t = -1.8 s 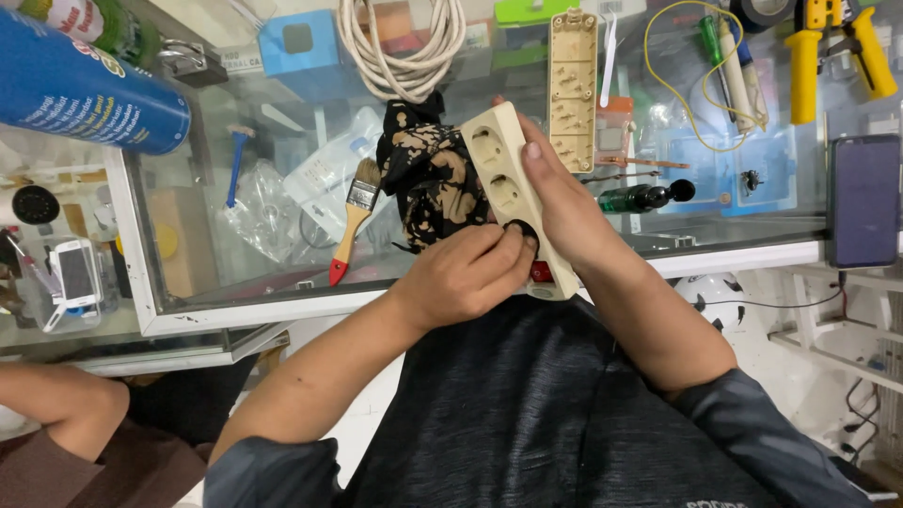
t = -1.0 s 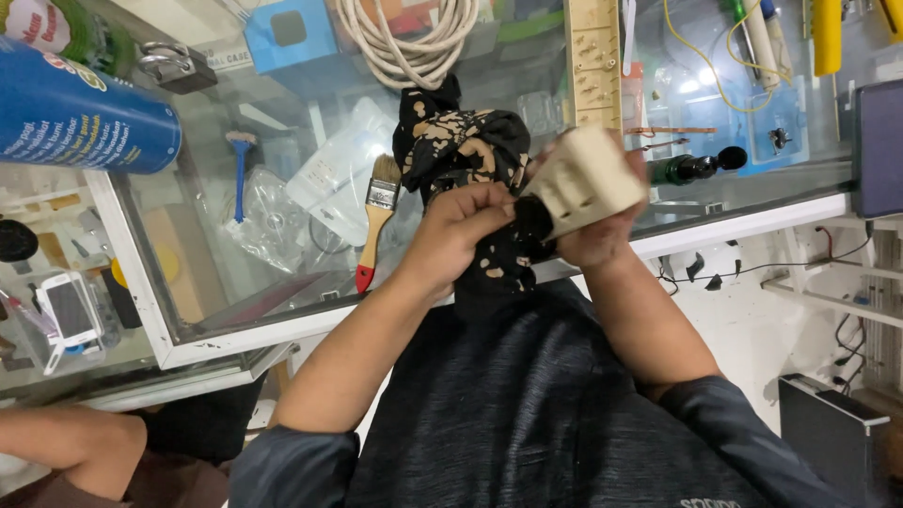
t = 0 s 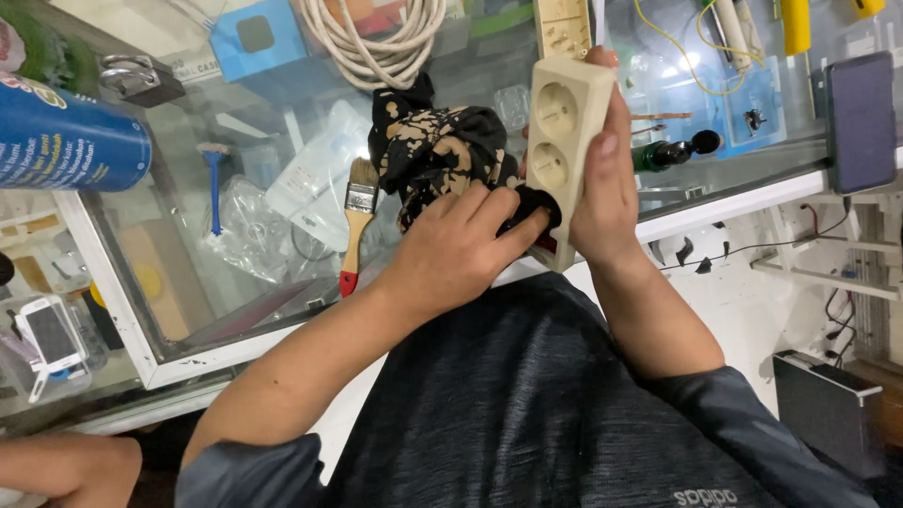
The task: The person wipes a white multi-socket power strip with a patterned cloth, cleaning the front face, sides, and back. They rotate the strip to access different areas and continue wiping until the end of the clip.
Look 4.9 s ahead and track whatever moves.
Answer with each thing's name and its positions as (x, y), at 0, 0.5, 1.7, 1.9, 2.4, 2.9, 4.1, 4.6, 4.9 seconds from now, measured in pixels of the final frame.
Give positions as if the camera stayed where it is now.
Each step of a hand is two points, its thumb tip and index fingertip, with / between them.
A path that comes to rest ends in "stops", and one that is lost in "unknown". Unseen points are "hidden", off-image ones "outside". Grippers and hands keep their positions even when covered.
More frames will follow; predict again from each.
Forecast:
white three-socket power strip: (563, 155) (569, 177) (580, 152) (594, 140) (576, 144) (572, 147) (618, 135) (646, 148) (628, 177)
black cloth with tan pattern: (444, 162) (447, 171) (454, 181) (454, 191) (448, 177) (445, 173) (455, 195) (426, 189) (430, 191)
left hand: (522, 219)/(543, 214) (523, 248)/(558, 232) (465, 215)/(493, 199) (434, 202)/(439, 189) (530, 238)/(504, 217) (535, 224)/(521, 189) (427, 183)/(407, 195) (478, 219)/(496, 202) (484, 201)/(471, 172)
right hand: (620, 168)/(616, 86) (613, 206)/(605, 114) (642, 99)/(607, 39) (657, 91)/(562, 67) (620, 113)/(546, 94) (611, 126)/(540, 125) (684, 91)/(585, 33) (702, 121)/(635, 57) (685, 143)/(586, 159)

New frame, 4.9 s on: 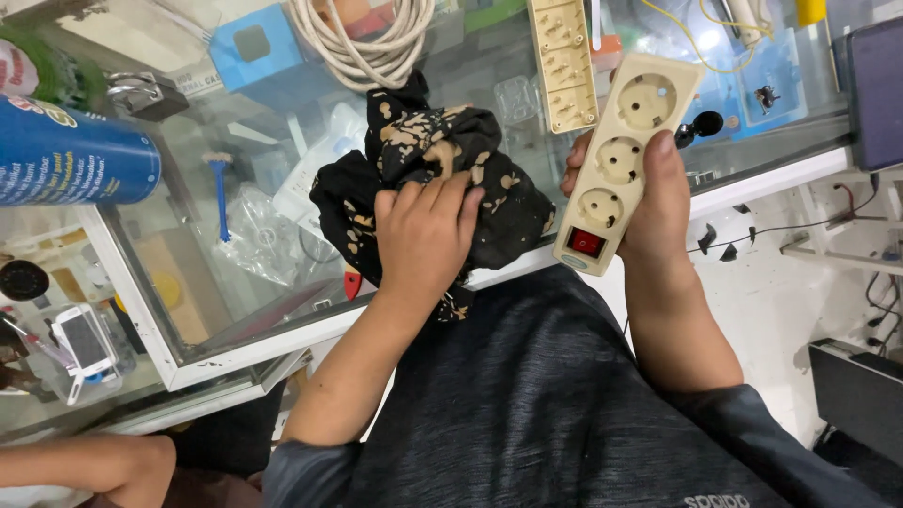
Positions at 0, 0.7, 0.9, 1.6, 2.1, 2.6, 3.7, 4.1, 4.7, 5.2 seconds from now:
white three-socket power strip: (624, 162) (603, 162) (588, 149) (610, 140) (626, 127) (526, 170) outside outside (736, 210) (552, 208)
black cloth with tan pattern: (427, 188) (419, 199) (427, 193) (410, 198) (417, 193) (410, 185) (410, 194) (410, 194) (432, 170) (417, 200)
thin metal tweezers: (595, 23) (595, 23) (595, 23) (595, 23) (595, 23) (595, 23) (595, 23) (563, 73) (517, 144) (459, 237)
left hand: (481, 194)/(467, 166) (508, 192)/(473, 209) (467, 192)/(453, 223) (526, 235)/(521, 230) (535, 242)/(536, 229) (518, 284)/(517, 271) (608, 52)/(605, 53) outside (538, 165)/(513, 150) (475, 243)/(468, 227)
right hand: (681, 123)/(581, 146) (658, 110)/(567, 80) (643, 91)/(549, 67) (645, 144)/(585, 110) (657, 125)/(622, 80) (563, 105)/(530, 110) outside outside (735, 240)/(658, 161) (542, 212)/(526, 201)

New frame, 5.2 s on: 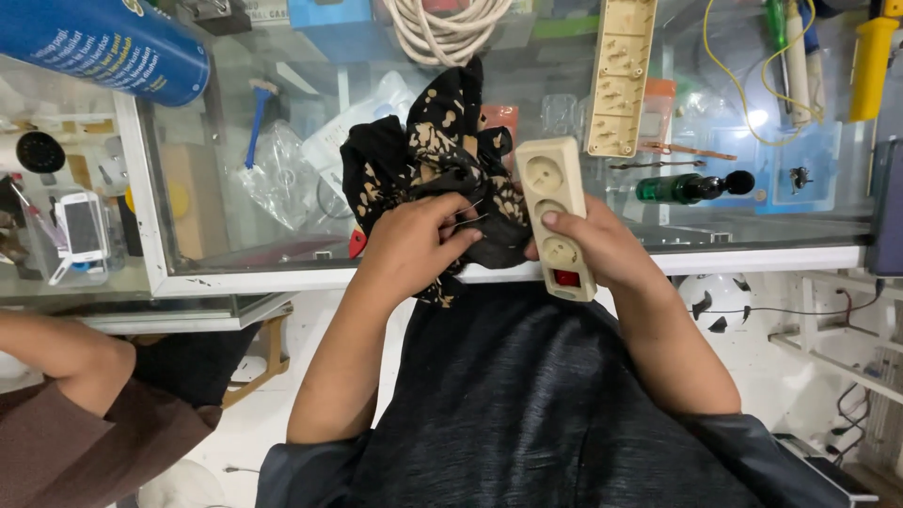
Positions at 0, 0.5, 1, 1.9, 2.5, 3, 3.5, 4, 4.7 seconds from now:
white three-socket power strip: (556, 219) (680, 154) (576, 183) (623, 188) (487, 300) (672, 183) (788, 118) (768, 145) (730, 130)
black cloth with tan pattern: (430, 176) (473, 180) (443, 176) (456, 171) (444, 161) (455, 177) (460, 228) (462, 188) (461, 183)
thin metal tweezers: (460, 222) (462, 144) (437, 259) (489, 222) hidden hidden hidden hidden hidden
left hand: (473, 231)/(471, 213) (475, 144)/(482, 134) (442, 261)/(448, 257) (489, 233)/(497, 209) (473, 200)/(439, 163) (491, 234)/(465, 204) (528, 333)/(484, 281) (527, 243)/(579, 205) (547, 236)/(572, 200)
right hand: (545, 219)/(533, 206) (666, 181)/(625, 124) (562, 186)/(549, 168) (616, 214)/(574, 150) (515, 322)/(498, 275) (726, 186)/(597, 148) (900, 122)/(755, 48) (873, 173)/(735, 85) (829, 143)/(701, 79)

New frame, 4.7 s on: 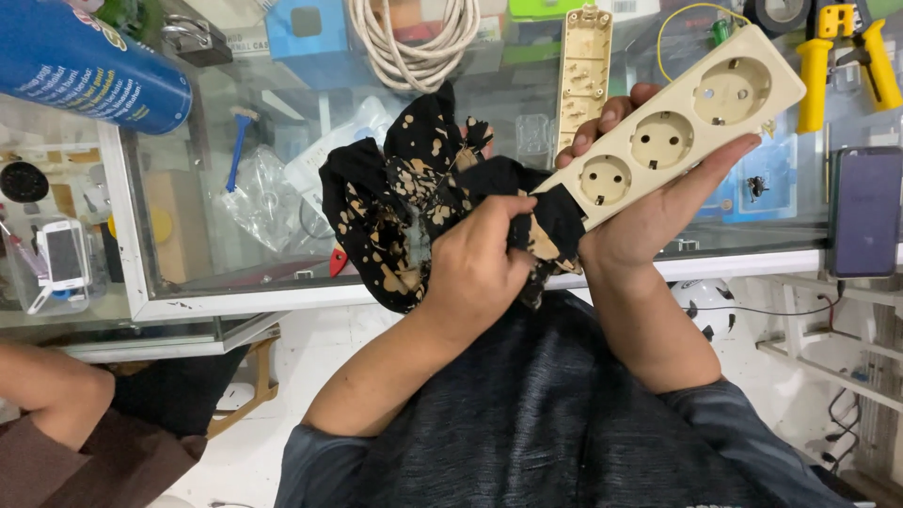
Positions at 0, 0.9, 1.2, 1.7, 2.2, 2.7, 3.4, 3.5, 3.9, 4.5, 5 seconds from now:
white three-socket power strip: (666, 141) (649, 136) (565, 155) (556, 157) (574, 161) (569, 154) (710, 147) (712, 148) (711, 185) (694, 171) (658, 125)
left hand: (513, 247)/(532, 211) (516, 246)/(546, 223) (545, 259)/(552, 259) (541, 255)/(545, 258) (550, 271)/(548, 275) (556, 267)/(542, 272) (482, 282)/(518, 266) (499, 277)/(529, 262) (518, 255)/(539, 239) (513, 256)/(533, 237) (496, 261)/(522, 230)
right hand: (752, 150)/(636, 97) (727, 132)/(605, 105) (625, 98)/(517, 136) (607, 100)/(508, 141) (631, 100)/(518, 138) (626, 105)/(524, 130) (801, 154)/(678, 94) (806, 170)/(684, 95) (801, 235)/(692, 123) (777, 211)/(663, 114) (723, 126)/(632, 91)

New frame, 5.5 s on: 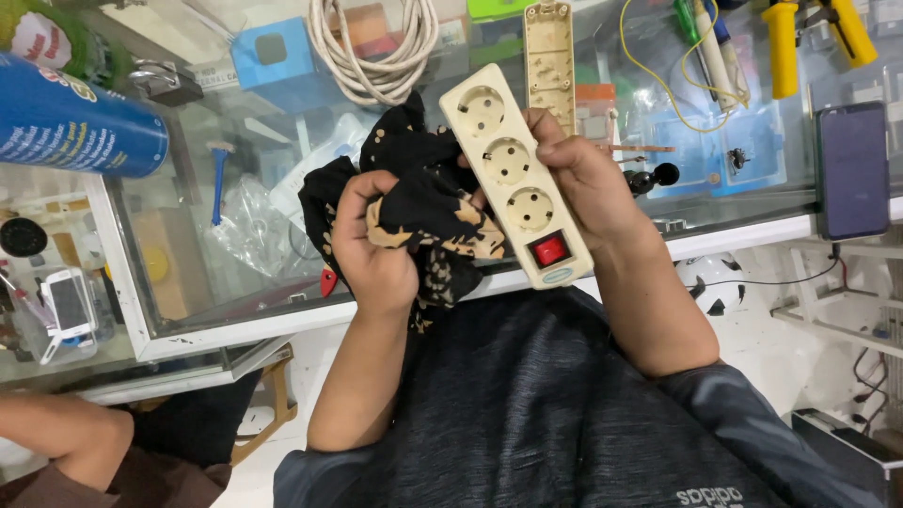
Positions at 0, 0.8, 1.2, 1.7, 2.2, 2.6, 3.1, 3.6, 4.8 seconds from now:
white three-socket power strip: (515, 176) (520, 196) (559, 151) (580, 146) (584, 151) (565, 137) (568, 160) (557, 181) (576, 230)
black cloth with tan pattern: (406, 209) (407, 185) (417, 195) (432, 214) (425, 214) (417, 218) (430, 222) (447, 230) (426, 219)
left hand: (403, 205)/(398, 194) (388, 143)/(373, 138) (430, 182)/(421, 172) (526, 292)/(497, 243) (500, 186)/(530, 143) (517, 209)/(548, 159) (478, 205)/(513, 158) (505, 209)/(543, 182) (502, 221)/(539, 197)
right hand: (542, 148)/(495, 130) (649, 135)/(522, 160) (682, 132)/(564, 65) (685, 84)/(574, 61) (650, 112)/(567, 93) (626, 114)/(562, 112) (612, 128)/(553, 138) (608, 151)/(563, 163) (588, 130)/(519, 167)

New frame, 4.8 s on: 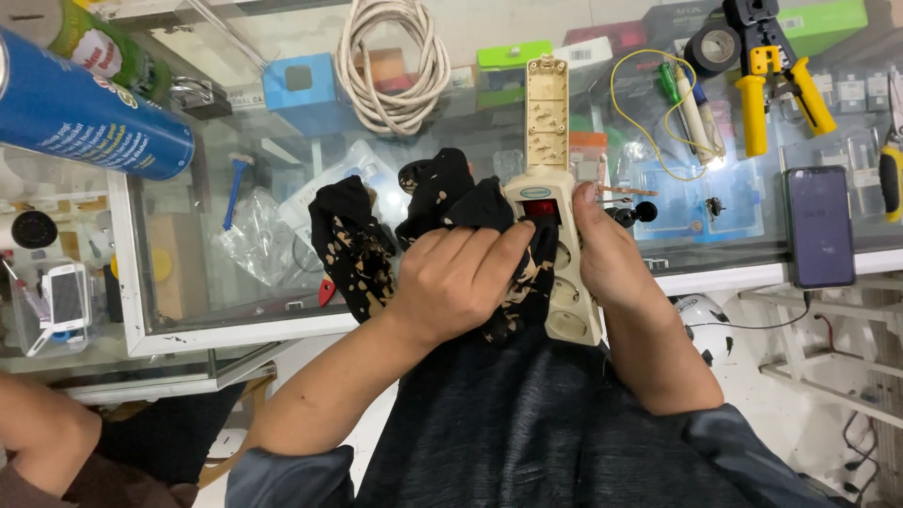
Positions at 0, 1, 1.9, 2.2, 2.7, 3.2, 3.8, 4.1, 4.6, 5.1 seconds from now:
white three-socket power strip: (559, 254) (577, 224) (569, 220) (576, 229) (601, 209) (565, 219) (597, 191) (588, 209) (560, 236) (550, 244)
black cloth with tan pattern: (423, 233) (427, 241) (420, 238) (429, 242) (445, 237) (439, 236) (444, 232) (441, 236) stops
thin metal tweezers: hidden hidden hidden hidden hidden (454, 241) (474, 249) (477, 233) hidden hidden
left hand: (491, 239)/(526, 221) (492, 258)/(524, 221) (487, 243)/(517, 206) (490, 231)/(512, 199) (479, 231)/(490, 190) (472, 230)/(479, 204) (472, 251)/(486, 208) (486, 233)/(506, 197) (493, 242)/(512, 215) (512, 255)/(541, 233)
right hand: (570, 165)/(511, 197) (653, 197)/(546, 168) (623, 204)/(575, 162) (660, 238)/(566, 169) (555, 229)/(573, 171) (521, 246)/(548, 183) (549, 212)/(576, 171) (540, 228)/(568, 186) (528, 253)/(535, 194) (599, 181)/(549, 194)

